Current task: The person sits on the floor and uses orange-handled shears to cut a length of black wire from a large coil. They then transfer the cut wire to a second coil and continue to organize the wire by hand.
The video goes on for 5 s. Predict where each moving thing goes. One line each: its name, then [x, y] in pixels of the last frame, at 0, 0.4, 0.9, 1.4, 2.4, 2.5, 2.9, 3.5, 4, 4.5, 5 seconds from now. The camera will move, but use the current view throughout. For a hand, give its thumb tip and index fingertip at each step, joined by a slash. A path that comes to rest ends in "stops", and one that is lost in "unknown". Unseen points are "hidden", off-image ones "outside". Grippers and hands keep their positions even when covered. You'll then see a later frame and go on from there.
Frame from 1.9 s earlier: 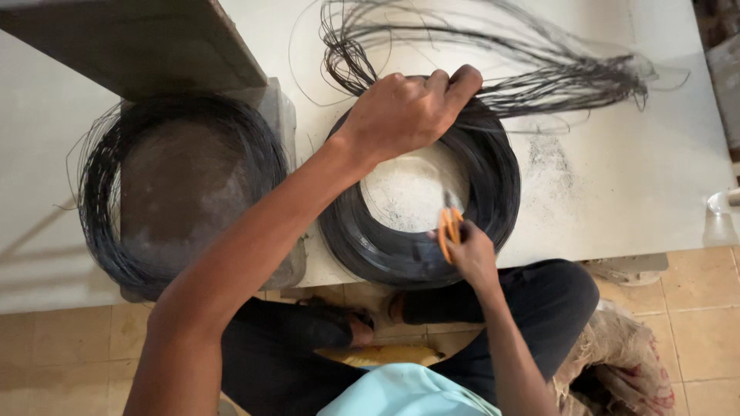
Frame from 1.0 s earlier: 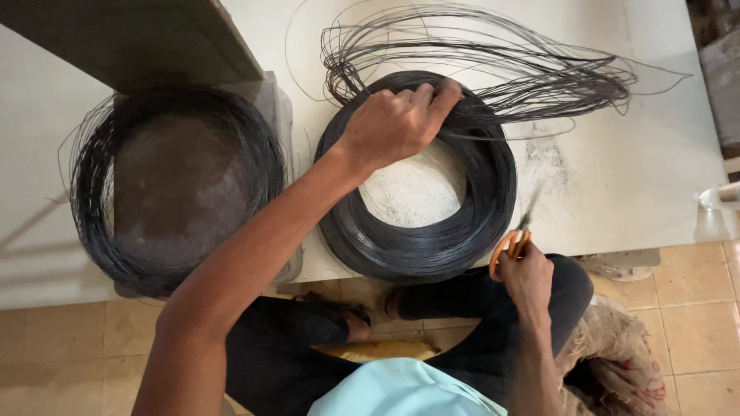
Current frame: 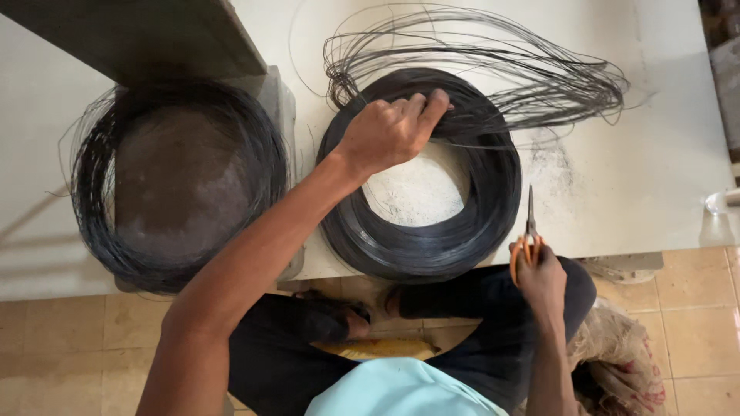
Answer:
orange-handled shears: [531, 235] [484, 208] [427, 117] [429, 125] [452, 202] [473, 200] [476, 225] [485, 145] [485, 126] [482, 136] [477, 179]
thin loose bundle of black wire loops: [469, 73] [472, 68] [468, 93] [460, 114] [449, 74] [450, 61] [461, 53] [468, 54] [472, 68] [466, 92] [452, 57]
left hand: [433, 108]/[440, 97] [436, 99]/[444, 84] [428, 149]/[434, 134] [409, 171]/[415, 168] [404, 126]/[407, 115] [405, 109]/[407, 99] [417, 90]/[421, 77] [420, 99]/[426, 85] [428, 139]/[428, 129] [418, 150]/[418, 148] [408, 116]/[408, 110]
right hand: [511, 247]/[528, 251] [459, 223]/[480, 215] [431, 141]/[436, 156] [417, 136]/[422, 144] [428, 220]/[464, 203] [455, 214]/[487, 196] [455, 274]/[477, 213] [470, 148]/[497, 137] [473, 131]/[507, 132] [474, 140]/[504, 144] [473, 173]/[461, 194]

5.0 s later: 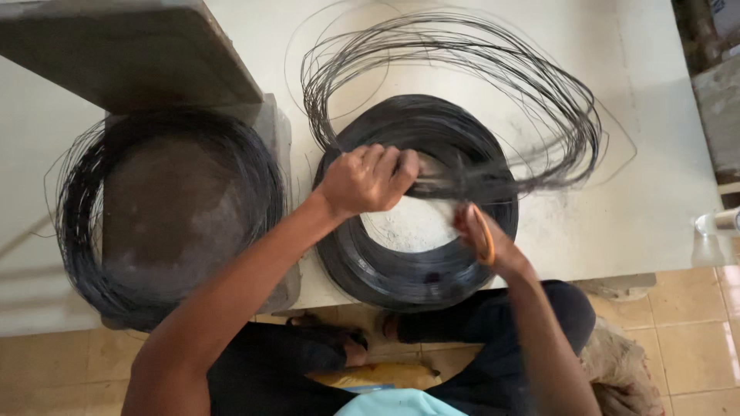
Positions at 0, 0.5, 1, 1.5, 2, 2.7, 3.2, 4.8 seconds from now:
orange-handled shears: [474, 214] [416, 168] [412, 138] [412, 146] [412, 148] [415, 161] [419, 141] [398, 160]
thin loose bundle of black wire loops: [451, 109] [453, 158] [441, 155] [431, 157] [433, 157] [427, 158] [430, 158] [434, 168]
left hand: [408, 164]/[408, 157] [406, 212]/[407, 211] [387, 216]/[398, 212] [389, 210]/[396, 211] [391, 214]/[396, 212] [390, 208]/[391, 211] [388, 214]/[393, 211] [404, 231]/[399, 221]
right hand: [470, 208]/[458, 228] [441, 148]/[396, 177] [439, 117]/[397, 143] [406, 135]/[399, 152] [404, 135]/[407, 161] [451, 145]/[397, 167] [455, 130]/[408, 139] [441, 157]/[377, 163]

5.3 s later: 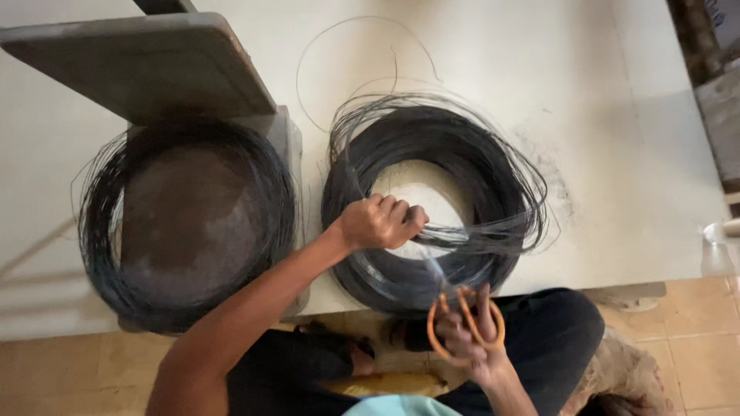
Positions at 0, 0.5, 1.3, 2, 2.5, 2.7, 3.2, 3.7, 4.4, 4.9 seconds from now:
orange-handled shears: [453, 303] [517, 271] [488, 236] [442, 187] [459, 176] [484, 199] [510, 280] [542, 301] [621, 271] [590, 262]
thin loose bundle of black wire loops: [437, 173] [423, 200] [421, 200] [421, 200] [421, 200] [421, 200] [421, 200] [426, 190] [482, 160] [472, 168]
left hand: [427, 212]/[411, 213] [395, 268]/[400, 256] [413, 179]/[407, 186] [411, 194]/[417, 193] [403, 191]/[406, 192] [419, 221]/[407, 197] [395, 294]/[394, 253] [401, 259]/[386, 256] [446, 273]/[403, 279] [437, 272]/[416, 273]
right hand: [468, 300]/[442, 303] [512, 300]/[517, 283] [473, 254]/[498, 262] [436, 196]/[458, 204] [453, 183]/[455, 195] [463, 196]/[458, 205] [485, 266]/[495, 282] [532, 286]/[508, 299] [552, 258]/[558, 255] [529, 259]/[555, 262]

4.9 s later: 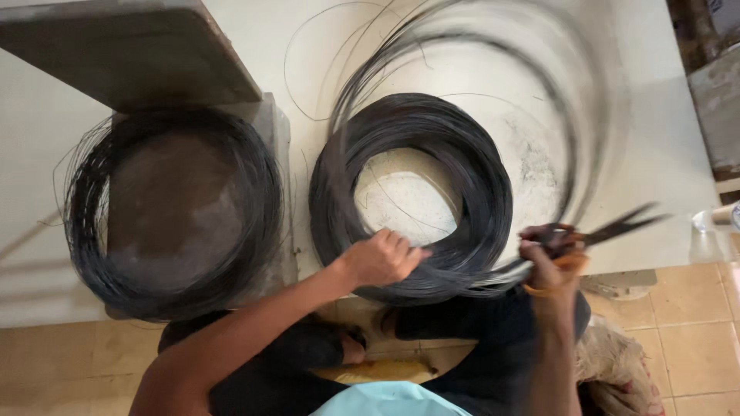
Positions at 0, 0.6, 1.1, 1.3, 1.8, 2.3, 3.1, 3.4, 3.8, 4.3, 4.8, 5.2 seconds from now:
orange-handled shears: [578, 244] [524, 245] [534, 229] [538, 219] [540, 214] [558, 219] [585, 220] [638, 213] [613, 207] [545, 221] [524, 236] [547, 239]
thin loose bundle of black wire loops: [462, 153] [419, 188] [421, 187] [422, 180] [423, 177] [430, 177] [457, 152] [473, 117] [471, 128] [436, 139] [420, 150] [441, 188]
left hand: [426, 256]/[405, 257] [416, 261]/[404, 247] [422, 141]/[419, 125] [421, 143]/[417, 121] [412, 157]/[412, 139] [393, 292]/[399, 277] [431, 271]/[394, 257] [445, 270]/[398, 254] [436, 266]/[394, 249] [361, 209]/[351, 196] [337, 157]/[326, 137] [373, 171]/[379, 157]
right hand: [518, 242]/[543, 245] [481, 245]/[500, 240] [482, 230]/[502, 234] [484, 224]/[506, 227] [486, 223]/[512, 223] [505, 220]/[529, 215] [537, 220]/[546, 214] [571, 206]/[580, 209] [554, 206]/[565, 201] [501, 212]/[523, 215] [487, 222]/[504, 230] [510, 240]/[530, 245]

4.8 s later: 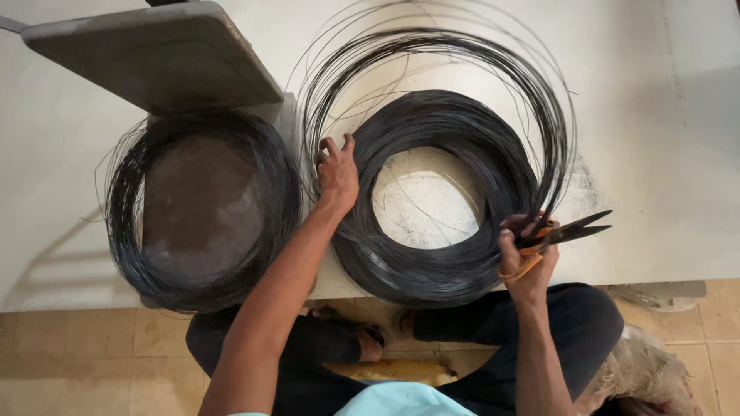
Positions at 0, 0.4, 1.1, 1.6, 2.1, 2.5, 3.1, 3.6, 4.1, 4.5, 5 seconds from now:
orange-handled shears: [546, 240] [574, 244] [440, 199] [443, 190] [591, 203] [582, 203] stops
thin loose bundle of black wire loops: [439, 147] [462, 186] [440, 193] [440, 193] [440, 193] [440, 193] [460, 191] [463, 113] [169, 171] hidden hidden
left hand: [355, 154]/[344, 134] [391, 168]/[398, 153] [418, 174]/[421, 177] [412, 179]/[417, 182] [438, 233]/[444, 208] [428, 290]/[429, 273] [428, 272]/[432, 260] [370, 275]/[371, 281] [197, 313]/[192, 308] [226, 349]/[204, 291] [269, 348]/[270, 322]
right hand: [507, 224]/[525, 233] [533, 243]/[555, 249] [428, 197]/[435, 214] [424, 188]/[434, 222] [569, 207]/[585, 217] [547, 244]/[543, 279] [569, 230]/[557, 242] [602, 241]/[572, 259] [277, 214]/[276, 228] [278, 234]/[309, 218] [316, 278]/[329, 264]

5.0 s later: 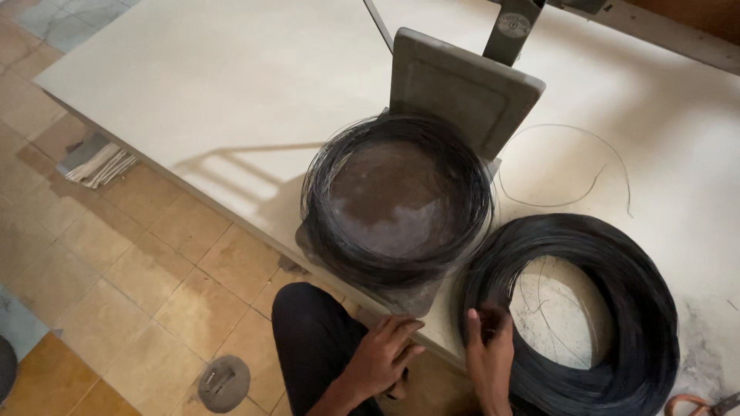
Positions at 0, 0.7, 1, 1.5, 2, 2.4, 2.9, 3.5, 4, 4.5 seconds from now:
left hand: [421, 345]/[424, 323] [434, 335]/[434, 316] [435, 336]/[435, 318] [436, 339]/[436, 320] [436, 342]/[436, 323] [454, 381]/[459, 365] [437, 279]/[427, 239] [437, 290]/[427, 245] [422, 281]/[419, 254] [425, 283]/[422, 260]
right hand: [473, 314]/[483, 309] [465, 328]/[473, 320] [466, 329]/[474, 322] [466, 332]/[472, 326] [465, 332]/[472, 325] [466, 336]/[474, 329] [464, 318]/[466, 308] [458, 291]/[450, 295] [452, 295]/[448, 298] [460, 289]/[450, 287]

